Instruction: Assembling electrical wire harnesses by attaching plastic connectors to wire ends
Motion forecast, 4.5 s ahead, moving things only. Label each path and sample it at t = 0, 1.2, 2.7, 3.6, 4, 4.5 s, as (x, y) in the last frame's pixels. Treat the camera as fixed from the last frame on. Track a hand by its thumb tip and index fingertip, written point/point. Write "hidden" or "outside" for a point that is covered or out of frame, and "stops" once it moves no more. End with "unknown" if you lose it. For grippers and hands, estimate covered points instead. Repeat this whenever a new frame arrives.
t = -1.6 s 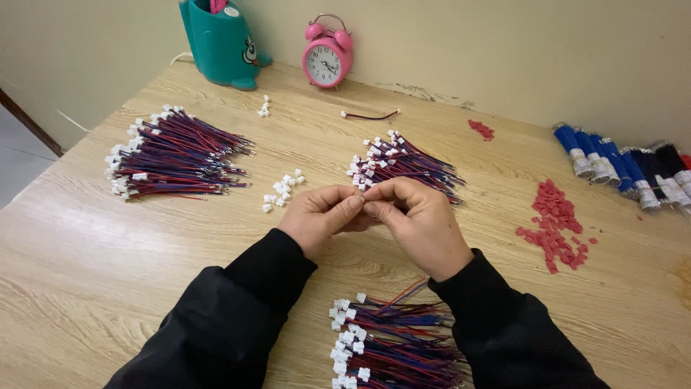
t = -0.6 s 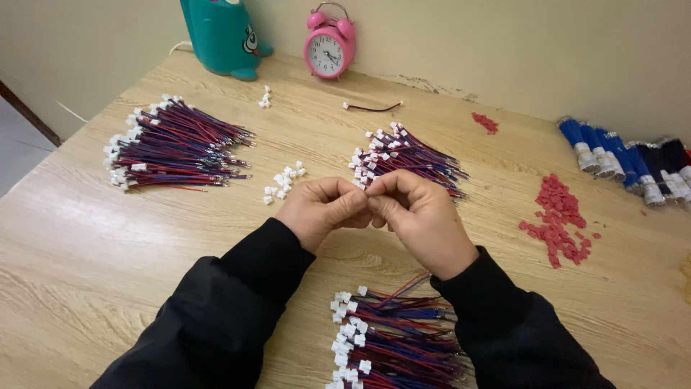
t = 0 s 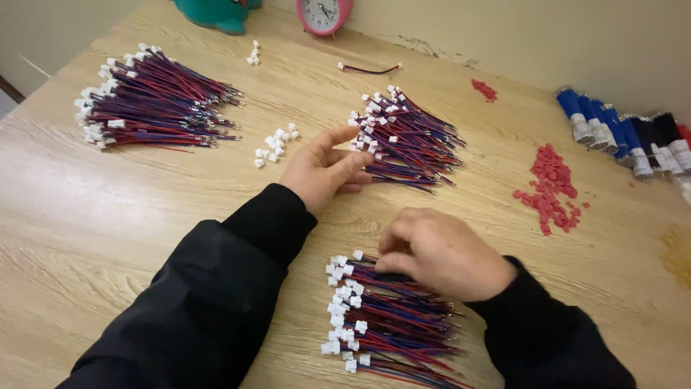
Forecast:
red and blue wire harness with white connector: (373, 258) (390, 205) hidden hidden hidden hidden
left hand: (364, 158)/(356, 133) (368, 211)/(377, 196) (369, 183)/(373, 173) stops
right hand: (379, 264)/(385, 253) (398, 213)/(392, 211) (526, 170)/(526, 165) (527, 181)/(528, 172) (500, 201)/(505, 201) (506, 200)/(507, 194)

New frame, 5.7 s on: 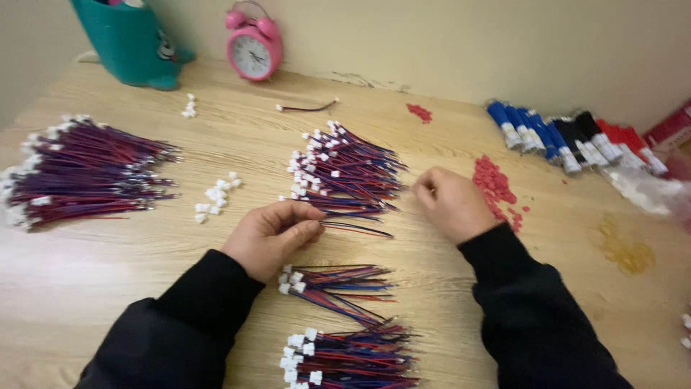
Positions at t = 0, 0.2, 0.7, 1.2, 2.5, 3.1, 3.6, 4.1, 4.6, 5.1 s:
red and blue wire harness with white connector: (354, 227) (354, 223) (328, 214) (322, 215) (331, 216) (332, 216) (333, 221) (318, 226) (315, 233) (312, 239)
small red plastic clip: hidden (385, 202) (335, 213) (328, 218) (311, 215) (312, 214) (311, 219) (314, 227) hidden hidden
left hand: (318, 227)/(321, 216) (316, 223)/(320, 210) (315, 215)/(319, 204) (312, 214)/(314, 205) (306, 213)/(304, 191) (310, 214)/(307, 191) (308, 217)/(308, 193) (314, 227)/(317, 202) (311, 207)/(308, 186) (307, 204)/(317, 208)
right hand: (418, 188)/(418, 186) (389, 187)/(388, 180) (337, 214)/(333, 202) (327, 227)/(322, 206) (308, 219)/(307, 206) (314, 218)/(311, 206) (309, 223)/(305, 213) (314, 227)/(313, 221) (310, 235)/(312, 227) (321, 246)/(330, 241)

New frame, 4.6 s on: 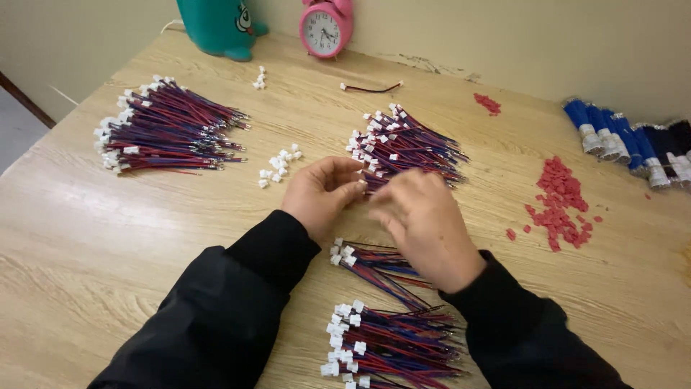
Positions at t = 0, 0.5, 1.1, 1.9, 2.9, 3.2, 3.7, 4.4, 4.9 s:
red and blue wire harness with white connector: hidden hidden (404, 204) (403, 205) (375, 182) (372, 183) (390, 192) stops
small red plastic clip: hidden hidden hidden (533, 211) (385, 185) (379, 186) stops
left hand: (368, 187)/(366, 166) (366, 182)/(375, 188) (356, 188)/(364, 180) (357, 193)/(363, 186) (367, 184)/(367, 178) (363, 179)/(361, 173) (366, 186)/(368, 178) (362, 182)/(368, 189) (367, 185)/(371, 192)
right hand: (369, 212)/(371, 205) (377, 225)/(385, 221) (521, 228)/(524, 224) (538, 223)/(546, 239) (381, 195)/(381, 176) (372, 194)/(373, 176) (365, 193)/(370, 182) (371, 185)/(370, 175) (373, 190)/(375, 182)

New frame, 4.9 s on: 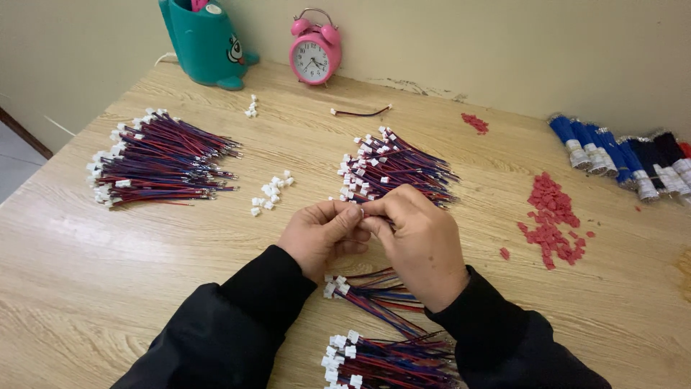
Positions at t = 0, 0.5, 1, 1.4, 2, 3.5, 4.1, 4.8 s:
left hand: (358, 210)/(363, 216) (356, 211)/(360, 219) (353, 209)/(357, 217) (350, 203)/(355, 213) (353, 206)/(358, 215) (361, 224)/(363, 223) (356, 209)/(361, 219) (355, 211)/(359, 217)

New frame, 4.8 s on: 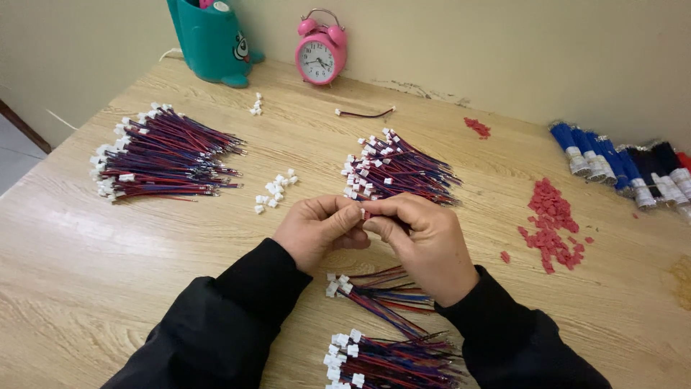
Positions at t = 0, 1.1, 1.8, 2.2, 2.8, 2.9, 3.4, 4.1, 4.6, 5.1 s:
red and blue wire harness with white connector: (382, 218) (386, 218) (386, 225) (384, 228) (375, 226) (376, 227) (377, 227) (375, 231) (379, 236) (381, 232)
small red plastic clip: (367, 215) (371, 215) (370, 223) (372, 227) hidden hidden hidden (374, 231) (377, 232) (379, 232)
left hand: (359, 210)/(362, 216) (363, 214)/(366, 209) (363, 219)/(366, 211) (366, 226)/(368, 218) (372, 227)/(371, 217) (374, 228)/(374, 220) (375, 226)/(375, 218) (371, 229)/(371, 225) (375, 238)/(376, 232) (373, 233)/(372, 224)
right hand: (366, 216)/(360, 205) (371, 215)/(373, 207) (370, 224)/(372, 225) (370, 231)/(375, 225) (373, 227)/(380, 218) (374, 228)/(381, 223) (375, 230)/(383, 227) (373, 236)/(376, 227) (376, 241)/(381, 232) (378, 236)/(383, 226)

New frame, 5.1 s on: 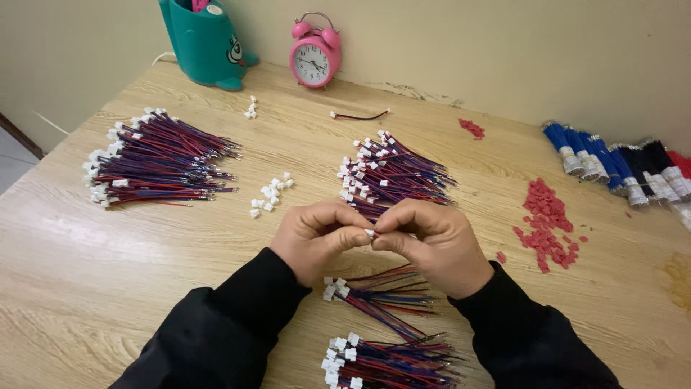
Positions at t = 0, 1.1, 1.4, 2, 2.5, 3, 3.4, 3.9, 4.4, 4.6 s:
red and blue wire harness with white connector: (377, 234) (386, 227) (385, 225) (380, 223) (377, 220) (376, 224) (374, 247) (374, 243) (359, 272) (353, 283)
small red plastic clip: (376, 234) (372, 225) (370, 221) (370, 220) (371, 221) (369, 223) (373, 247) hidden hidden hidden
left hand: (369, 235)/(368, 226) (364, 217)/(368, 229) (361, 213)/(367, 225) (362, 215)/(366, 223) (364, 218)/(369, 221) (362, 221)/(366, 223) (372, 251)/(369, 243) (375, 250)/(373, 243) (352, 213)/(335, 180) (356, 219)/(349, 186)
right hand: (375, 238)/(380, 229) (367, 233)/(371, 220) (369, 224)/(371, 215) (372, 220)/(367, 216) (372, 219)/(368, 212) (371, 221)/(366, 216) (368, 253)/(371, 240) (368, 249)/(374, 238) (360, 274)/(369, 267) (354, 301)/(364, 284)

